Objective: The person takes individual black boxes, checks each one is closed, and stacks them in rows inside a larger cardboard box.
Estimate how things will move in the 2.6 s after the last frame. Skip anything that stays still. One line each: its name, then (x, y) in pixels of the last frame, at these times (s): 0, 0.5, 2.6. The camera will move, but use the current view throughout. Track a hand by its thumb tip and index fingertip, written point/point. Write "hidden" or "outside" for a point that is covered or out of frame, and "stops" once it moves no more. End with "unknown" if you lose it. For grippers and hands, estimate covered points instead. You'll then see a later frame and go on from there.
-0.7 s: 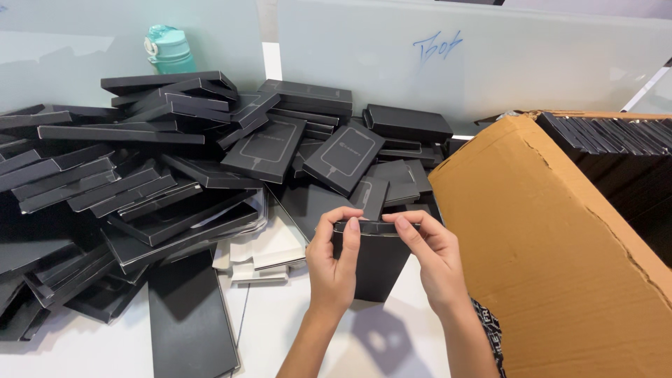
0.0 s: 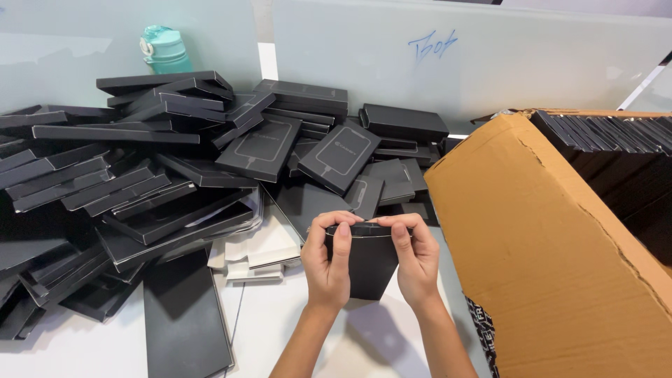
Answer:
slim black cardboard box: (371, 260) (371, 262) (595, 28)
left hand: (342, 225)/(350, 222) (344, 228)/(350, 226) (474, 176)/(467, 164)
right hand: (398, 226)/(382, 226) (406, 226)/(385, 233) outside

